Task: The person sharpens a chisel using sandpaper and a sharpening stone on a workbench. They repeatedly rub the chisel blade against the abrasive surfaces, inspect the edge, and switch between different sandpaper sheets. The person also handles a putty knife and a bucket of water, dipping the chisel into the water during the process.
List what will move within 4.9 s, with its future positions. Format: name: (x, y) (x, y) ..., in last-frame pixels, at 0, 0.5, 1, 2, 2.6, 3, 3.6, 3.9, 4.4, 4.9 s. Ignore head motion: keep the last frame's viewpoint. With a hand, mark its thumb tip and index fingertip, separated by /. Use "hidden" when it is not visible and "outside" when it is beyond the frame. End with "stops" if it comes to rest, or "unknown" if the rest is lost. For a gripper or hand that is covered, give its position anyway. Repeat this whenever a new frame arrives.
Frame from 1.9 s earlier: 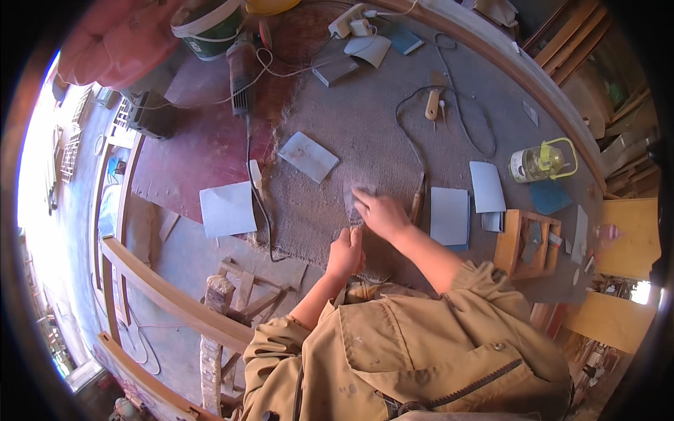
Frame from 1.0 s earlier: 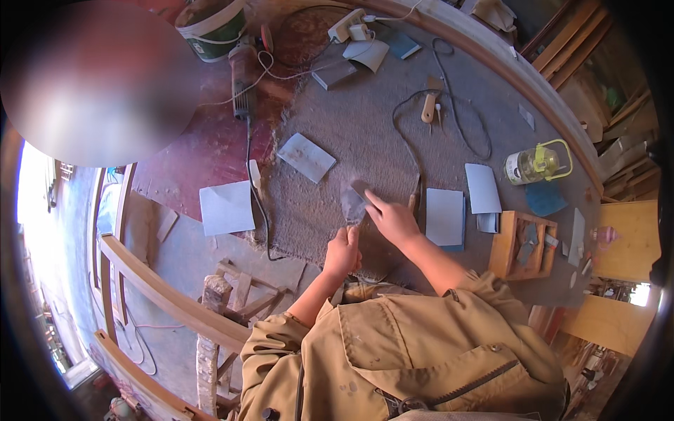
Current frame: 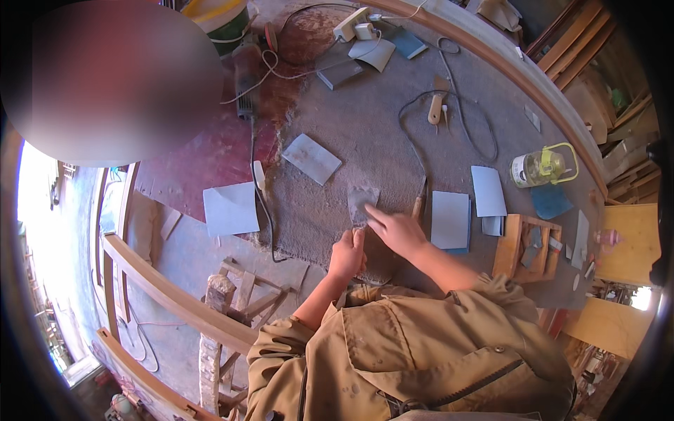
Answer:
flat metal file: (373, 217) (379, 215) (385, 214) (385, 207) (413, 247) (383, 214) (364, 207) (363, 204) (367, 224) (358, 198)
left hand: (361, 231)/(360, 243) (365, 230)/(363, 244) (365, 231)/(363, 246) (363, 232)/(361, 246) (351, 245)/(340, 218) (366, 243)/(350, 224) stops
right hand: (371, 224)/(369, 207) (358, 200)/(357, 185) (376, 211)/(377, 196) (377, 212)/(380, 197) (405, 238)/(402, 230) (388, 236)/(386, 216) (368, 229)/(367, 208) (367, 224)/(366, 205) (369, 232)/(367, 214) (358, 211)/(357, 194)

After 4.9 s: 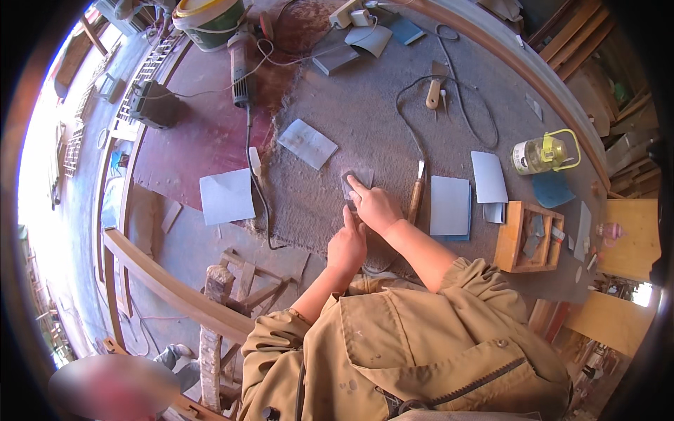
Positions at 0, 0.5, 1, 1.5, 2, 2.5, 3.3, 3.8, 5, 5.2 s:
flat metal file: (355, 185) (362, 206) (391, 215) (379, 195) (374, 181) (373, 204) (379, 165) (386, 192) stops
narrow chisel knife with round wooden handle: (417, 194) (417, 194) (417, 194) (417, 194) (417, 194) (417, 194) (417, 194) (417, 194) (370, 193) (369, 185)
right hand: (355, 198)/(353, 182) (359, 204)/(356, 188) (392, 226)/(393, 207) (381, 213)/(381, 196) (375, 198)/(375, 181) (373, 201)/(372, 186) (373, 168)/(373, 155) (420, 200)/(431, 182) (378, 200)/(375, 185) (377, 207)/(375, 191)

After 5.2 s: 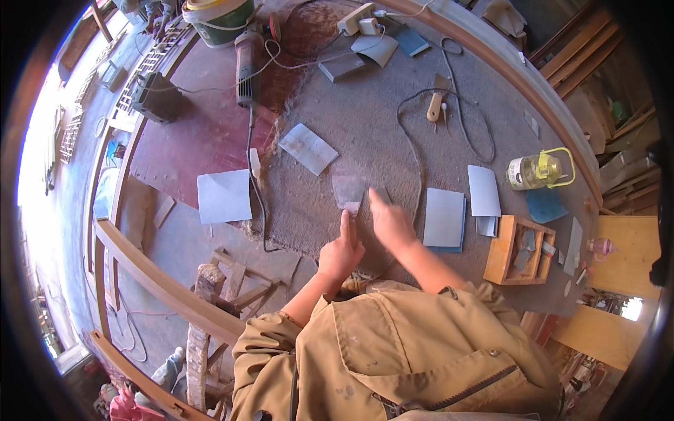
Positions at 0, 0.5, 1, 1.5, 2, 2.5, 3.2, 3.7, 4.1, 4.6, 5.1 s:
worn wide putty knife with brown handle: (351, 209) (349, 208) (348, 207) (347, 209) (346, 207) (350, 209) (329, 210) (322, 209) stops
narrow chisel knife with round wooden handle: (370, 193) (359, 195) (352, 199) (355, 204) (352, 202) (362, 197) (410, 184) stops
shiny putty knife with pale handle: (436, 100) (436, 100) (436, 100) (436, 100) (436, 100) (436, 100) (436, 100) (442, 123) (385, 216) (353, 250) (322, 260)
clear plastic blade wrapper: hidden hidden hidden hidden hidden hidden hidden hidden (360, 196) (331, 235) (316, 251)
left hand: (360, 245)/(340, 210) (360, 246)/(341, 211) (360, 244)/(341, 211) (359, 244)/(341, 212) (361, 244)/(341, 212) (361, 246)/(341, 212) (328, 246)/(301, 217) (309, 257)/(287, 234) (355, 224)/(353, 213) (367, 262)/(334, 233) (323, 260)/(316, 255)
right hand: (374, 214)/(373, 199) (368, 214)/(364, 198) (360, 211)/(356, 195) (361, 210)/(357, 192) (360, 210)/(356, 191) (364, 210)/(364, 193) (424, 130)/(436, 118) (438, 136)/(436, 134) (412, 259)/(392, 245) (373, 272)/(379, 247) (342, 285)/(338, 254)

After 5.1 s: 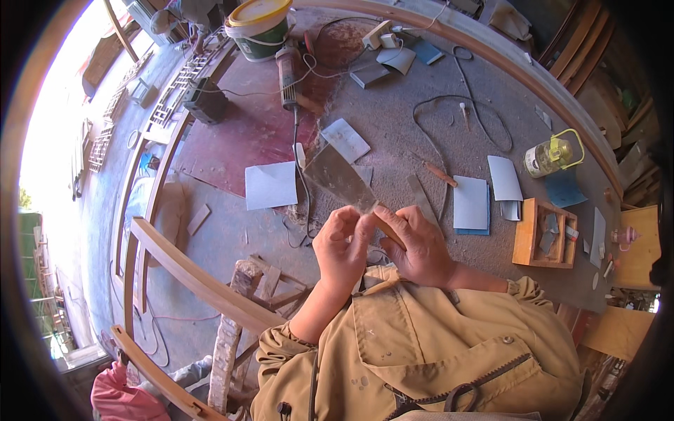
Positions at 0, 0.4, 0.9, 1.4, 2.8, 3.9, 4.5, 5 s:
narrow chisel knife with round wooden handle: (437, 173) (437, 173) (437, 173) (437, 173) (437, 173) (433, 168) (408, 232) (406, 213)
shiny putty knife with pale handle: (369, 205) (359, 212) (364, 210) (377, 215) (389, 244) (391, 222) (391, 221) (392, 192)
clear plastic blade wrapper: (361, 209) (352, 218) (353, 218) (359, 242) (374, 254) hidden (380, 231) (385, 206)
left hand: (367, 218)/(361, 214) (349, 222)/(349, 221) (358, 221)/(353, 216) (377, 239)/(371, 233) (368, 259)/(382, 240) (377, 228)/(378, 222) (372, 226)/(369, 225) (375, 224)/(372, 220)
right hand: (384, 244)/(381, 205) (378, 243)/(380, 208) (379, 246)/(383, 208) (382, 255)/(388, 212) (409, 268)/(402, 241) (430, 183)/(434, 169) (417, 242)/(414, 230) (418, 228)/(409, 209)

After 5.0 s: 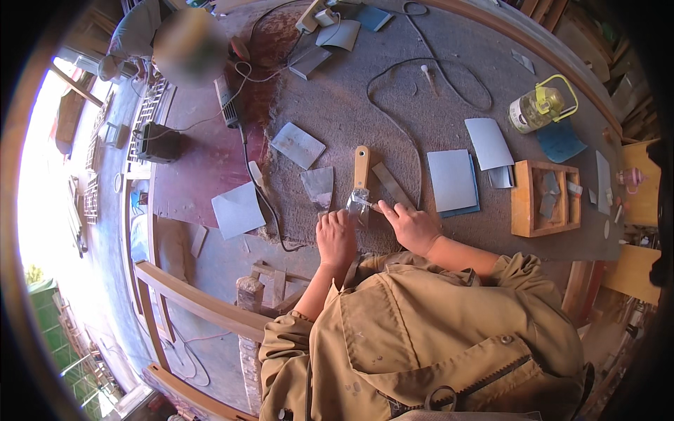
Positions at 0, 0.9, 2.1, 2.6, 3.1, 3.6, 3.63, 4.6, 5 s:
narrow chisel knife with round wooden handle: (379, 208) (382, 140) (390, 142) stops
shiny putty knife with pale handle: (360, 189) (361, 188) (415, 169) (388, 218) (424, 258) (451, 293) (450, 293) (492, 219) (485, 214)
clear plastic blade wrapper: (358, 202) (359, 205) (347, 230) (394, 249) hidden hidden hidden (428, 211) hidden
left hand: (351, 223)/(348, 221) (375, 234)/(371, 224) (332, 227)/(329, 223) (386, 233)/(379, 236) (437, 274)/(430, 279) (454, 296)/(455, 303) (453, 298)/(454, 303) (438, 209)/(438, 208) (371, 272)/(362, 271)
right hand: (397, 221)/(384, 202) (383, 160)/(380, 141) (433, 178)/(435, 167) (402, 246)/(405, 221) (440, 277)/(437, 266) (466, 299)/(457, 287) (464, 300)/(455, 288) (487, 236)/(487, 223) (480, 233)/(482, 223)

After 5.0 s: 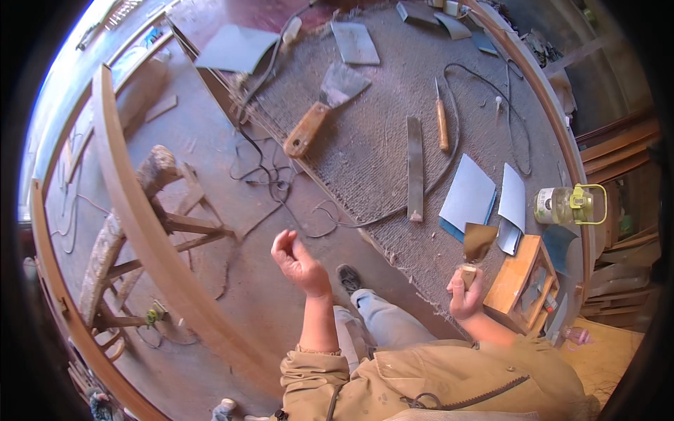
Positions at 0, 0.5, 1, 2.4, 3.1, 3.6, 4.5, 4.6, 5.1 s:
worn wide putty knife with brown handle: (324, 105) (333, 108) (300, 156) outside outside outside outside outside outside
shiny putty knife with pale handle: (472, 263) (452, 254) (435, 179) outside (441, 43) outside outside outside outside
yellow bucket lid: outside outside outside outside (395, 18) outside stops
left hand: (302, 239)/(293, 231) (325, 139)/(320, 122) (282, 185)/(273, 197) outside outside outside outside outside outside
right hand: (456, 280)/(461, 273) (439, 269)/(452, 258) (422, 208)/(429, 202) outside (425, 42)/(438, 51) outside outside outside outside

